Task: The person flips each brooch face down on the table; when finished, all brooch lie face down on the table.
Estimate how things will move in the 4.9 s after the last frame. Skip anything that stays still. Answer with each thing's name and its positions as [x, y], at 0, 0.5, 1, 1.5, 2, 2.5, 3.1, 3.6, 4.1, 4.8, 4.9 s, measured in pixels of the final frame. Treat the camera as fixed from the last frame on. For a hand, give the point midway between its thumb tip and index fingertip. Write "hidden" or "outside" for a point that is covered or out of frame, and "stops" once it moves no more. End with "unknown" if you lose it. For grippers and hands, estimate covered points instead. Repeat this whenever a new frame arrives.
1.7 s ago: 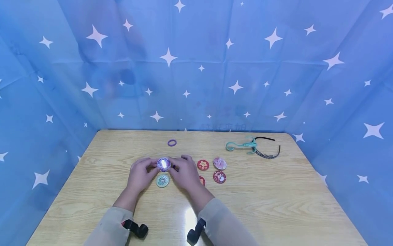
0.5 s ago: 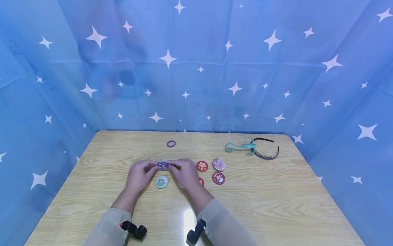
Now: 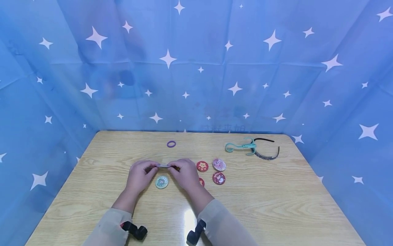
left hand: [163, 166] [165, 166] [165, 166] [166, 167] [166, 168] [166, 168] [165, 168] [165, 168] [166, 167] [182, 168] [182, 169]
right hand: [172, 166] [172, 167] [169, 169] [170, 169] [170, 168] [170, 169] [171, 168] [177, 167] [183, 169] [189, 168] [188, 168]

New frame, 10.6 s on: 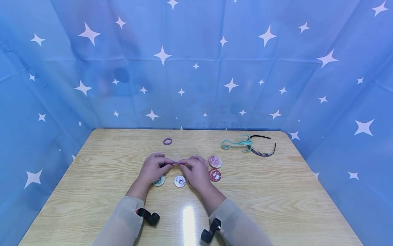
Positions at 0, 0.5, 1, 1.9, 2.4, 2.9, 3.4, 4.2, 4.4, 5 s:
left hand: [177, 164] [178, 164] [179, 165] [178, 167] [179, 167] [182, 165] [201, 164] stops
right hand: [184, 164] [184, 164] [182, 167] [183, 167] [184, 162] [192, 162] [208, 165] [205, 164] stops

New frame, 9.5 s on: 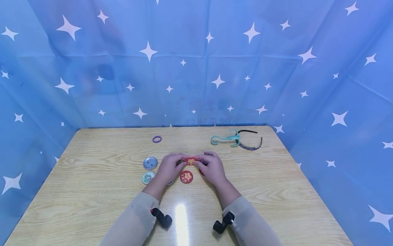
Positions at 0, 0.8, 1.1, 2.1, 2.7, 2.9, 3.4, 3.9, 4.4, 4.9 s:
left hand: [193, 161] [192, 162] [193, 163] [195, 163] [194, 163] [194, 163] [193, 163] [193, 161] [192, 159] [202, 162]
right hand: [200, 160] [200, 160] [199, 161] [199, 164] [196, 164] [197, 165] [197, 165] [200, 161] [212, 157] [217, 159]

